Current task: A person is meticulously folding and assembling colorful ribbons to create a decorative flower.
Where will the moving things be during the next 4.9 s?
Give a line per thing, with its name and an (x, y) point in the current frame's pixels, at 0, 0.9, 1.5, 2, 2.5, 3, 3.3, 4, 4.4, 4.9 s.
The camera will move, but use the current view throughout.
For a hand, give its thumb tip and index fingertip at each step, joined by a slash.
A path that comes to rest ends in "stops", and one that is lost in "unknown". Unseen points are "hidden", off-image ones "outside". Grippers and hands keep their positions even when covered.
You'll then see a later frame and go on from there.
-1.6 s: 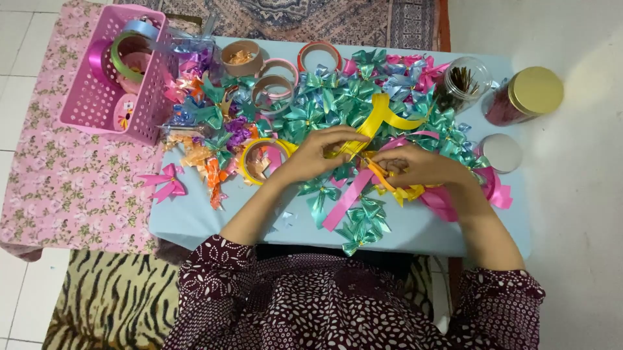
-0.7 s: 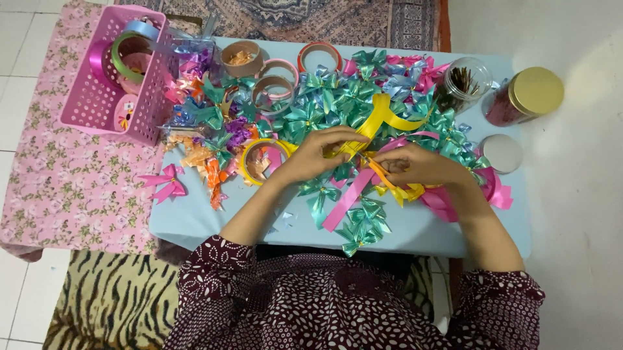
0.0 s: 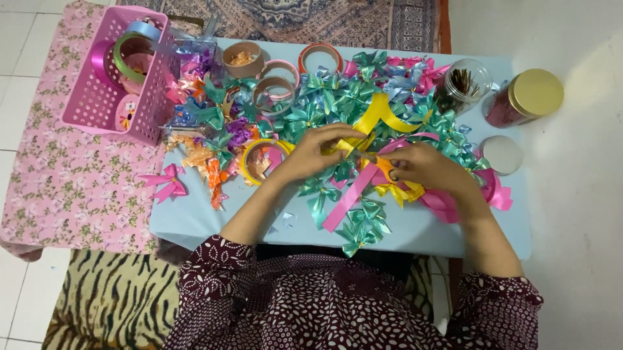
yellow satin ribbon bunch: (366, 126) (374, 136) (379, 134) (377, 146) (388, 139) (370, 140) (363, 138) (363, 130) (359, 135) (353, 146)
left hand: (344, 155)/(360, 135) (351, 159)/(370, 149) (353, 159)/(372, 156) (355, 157)/(372, 153) (352, 144)/(357, 116) (355, 144)/(361, 124) (352, 144)/(352, 137) (353, 144)/(357, 126) (338, 126)/(317, 92) (361, 155)/(362, 125)
right hand: (396, 177)/(379, 159) (391, 145)/(386, 146) (375, 154)/(364, 142) (379, 149)/(382, 147) (392, 138)/(402, 138) (378, 141)/(374, 134) (371, 141)/(363, 128) (385, 130)/(385, 135) (392, 144)/(377, 143) (367, 143)/(359, 146)

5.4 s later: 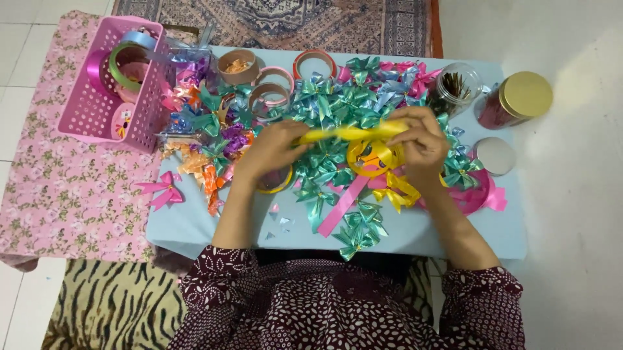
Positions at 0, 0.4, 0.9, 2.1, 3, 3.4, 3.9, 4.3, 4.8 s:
yellow satin ribbon bunch: (349, 134) (297, 131) (336, 172) (358, 146) (360, 147) (363, 151) (347, 137) (351, 137) (361, 126)
left hand: (306, 147)/(311, 139) (323, 139)/(331, 119) (347, 141)/(358, 116) (359, 151)/(361, 153) (353, 153)/(357, 153) (355, 157)/(358, 159) (344, 138)/(349, 137) (347, 151)/(346, 150) (339, 112)/(342, 111)
right hand: (397, 125)/(387, 145) (363, 149)/(353, 144) (340, 171)/(339, 150) (378, 142)/(364, 151) (381, 132)/(395, 118) (420, 115)/(407, 94) (341, 174)/(343, 164) (373, 137)/(357, 129) (389, 108)/(381, 100)

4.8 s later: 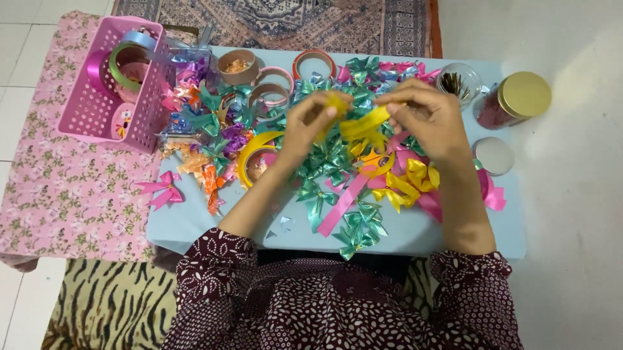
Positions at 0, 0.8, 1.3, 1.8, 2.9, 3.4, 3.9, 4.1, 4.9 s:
yellow satin ribbon bunch: (360, 124) (345, 134) (343, 123) (339, 124) (352, 125) (365, 116) (383, 112) (386, 111) (392, 109)
left hand: (339, 110)/(341, 109) (337, 116)/(353, 113) (357, 122)/(364, 111) (341, 117)/(351, 114) (355, 135)/(361, 113) (347, 139)/(344, 133) (344, 140)/(339, 121) (342, 145)/(350, 140) (343, 145)/(341, 130)
right hand: (388, 107)/(380, 99) (358, 114)/(359, 104) (358, 105)/(351, 95) (355, 109)/(341, 98) (376, 98)/(369, 95) (413, 83)/(409, 76) (466, 62)/(471, 56) (470, 59)/(470, 53) (476, 55)/(479, 48)

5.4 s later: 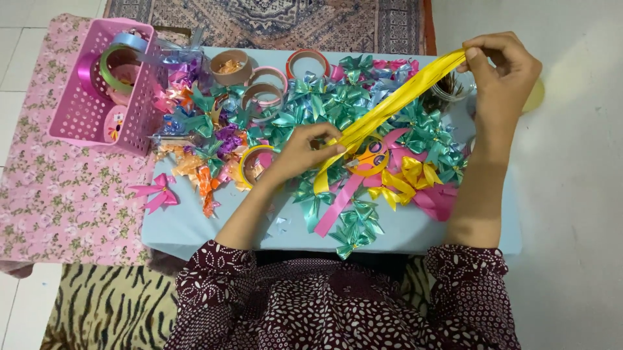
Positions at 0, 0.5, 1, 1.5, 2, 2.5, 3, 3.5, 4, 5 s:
yellow satin ribbon bunch: (385, 110) (388, 107) (389, 100) (394, 102) (390, 105) (390, 110) (391, 110) (392, 117) (391, 118) (347, 141)
left hand: (342, 149)/(340, 144) (341, 158)/(332, 155) (331, 143)/(327, 140) (330, 143)/(338, 139) (328, 145)/(344, 136) (327, 152)/(343, 150) (327, 160)/(347, 146) (323, 165)/(350, 149) (326, 165)/(350, 148) (325, 160)/(349, 142)
right hand: (464, 48)/(469, 42) (474, 45)/(476, 39) (489, 41)/(490, 34) (500, 38)/(500, 33) (504, 38)/(502, 30) (503, 37)/(503, 30) (509, 34)/(509, 28) (503, 41)/(503, 31) (501, 38)/(500, 30) (432, 90)/(429, 79)

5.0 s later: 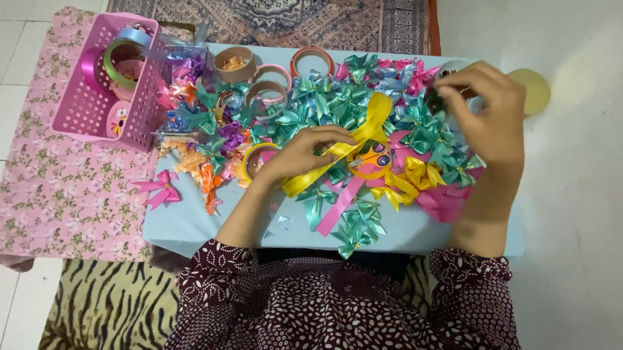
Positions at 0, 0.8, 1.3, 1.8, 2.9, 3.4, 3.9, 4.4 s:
orange-handled scissors: (372, 158) (372, 158) (372, 158) (374, 158) (376, 164) (377, 173) (363, 176) (363, 176)
yellow satin ribbon bunch: (352, 142) (347, 140) (347, 135) (345, 134) (339, 131) (338, 132) (338, 146) (339, 146)
left hand: (330, 160)/(354, 143) (332, 153)/(353, 138) (331, 150)/(350, 133) (332, 150)/(350, 132) (333, 143)/(347, 124) (333, 146)/(348, 121) (334, 157)/(354, 132) (335, 158)/(355, 131)
right hand: (439, 92)/(436, 81) (383, 156)/(377, 156) (393, 142)/(393, 139) (381, 143)/(388, 142) (386, 166)/(370, 152) (384, 184)/(371, 170) (371, 194)/(359, 176) (369, 194)/(356, 174)

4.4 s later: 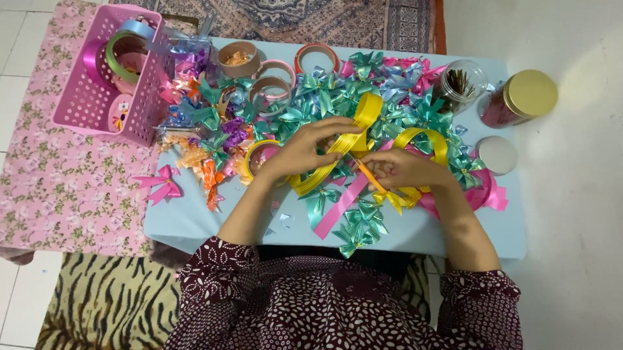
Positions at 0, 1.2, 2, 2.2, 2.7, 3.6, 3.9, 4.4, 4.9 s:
yellow satin ribbon bunch: (343, 144) (344, 146) (344, 145) (342, 148) (332, 151) (338, 159) (344, 154) stops
left hand: (339, 155)/(360, 129) (339, 157)/(361, 132) (339, 156)/(361, 132) (341, 157)/(360, 132) (339, 147)/(358, 123) (342, 161)/(364, 156) (343, 158)/(360, 153) (343, 156)/(354, 141) (347, 150)/(352, 146)
right hand: (372, 192)/(359, 172) (374, 188)/(360, 172) (378, 180)/(363, 168) (381, 179)/(364, 167) (382, 173)/(372, 157) (368, 151)/(366, 141) (369, 150)/(371, 148) (364, 157)/(370, 153) (368, 146)/(366, 138)

